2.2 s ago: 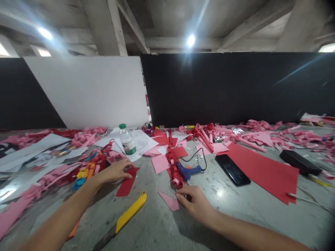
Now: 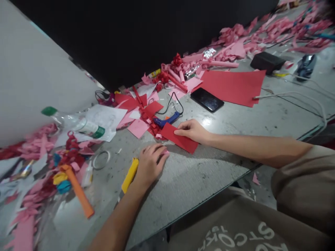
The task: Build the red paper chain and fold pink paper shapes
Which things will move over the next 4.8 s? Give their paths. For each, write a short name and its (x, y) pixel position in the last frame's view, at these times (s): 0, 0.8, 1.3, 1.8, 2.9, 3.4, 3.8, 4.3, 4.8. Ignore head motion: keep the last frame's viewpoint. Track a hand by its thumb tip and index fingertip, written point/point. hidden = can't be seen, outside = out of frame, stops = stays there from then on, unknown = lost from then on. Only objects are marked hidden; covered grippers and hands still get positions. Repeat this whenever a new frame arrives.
short red paper strip: (179, 138) (179, 148) (183, 147) (185, 147) (185, 149) (184, 148) stops
wider red paper rectangle: (152, 109) (152, 109) (152, 109) (154, 106) (131, 91) (134, 100) (139, 95) (162, 98) (162, 98)
left hand: (167, 154)/(167, 148) (158, 147)/(162, 144) (170, 137)/(172, 141) (160, 114)/(158, 110) (120, 86)/(123, 88) (120, 93)/(117, 91) (127, 83)/(123, 83) (160, 128)/(163, 131) (169, 139)/(170, 139)
right hand: (174, 132)/(177, 135) (170, 140)/(174, 143) (171, 137)/(172, 139) (172, 137)/(178, 141) (173, 138)/(178, 142) (172, 137)/(175, 141) (173, 135)/(173, 138) (173, 135)/(175, 139) (173, 138)/(178, 143)

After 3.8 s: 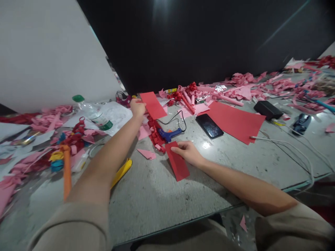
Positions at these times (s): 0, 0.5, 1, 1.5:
wider red paper rectangle: (153, 105) (171, 113) stops
left hand: (146, 94)/(143, 93) (161, 139)/(162, 143) (165, 151)/(166, 151) (169, 155)/(170, 158)
right hand: (170, 149)/(170, 152) (170, 149)/(171, 153) (169, 152)/(172, 158) (171, 156)/(172, 159)

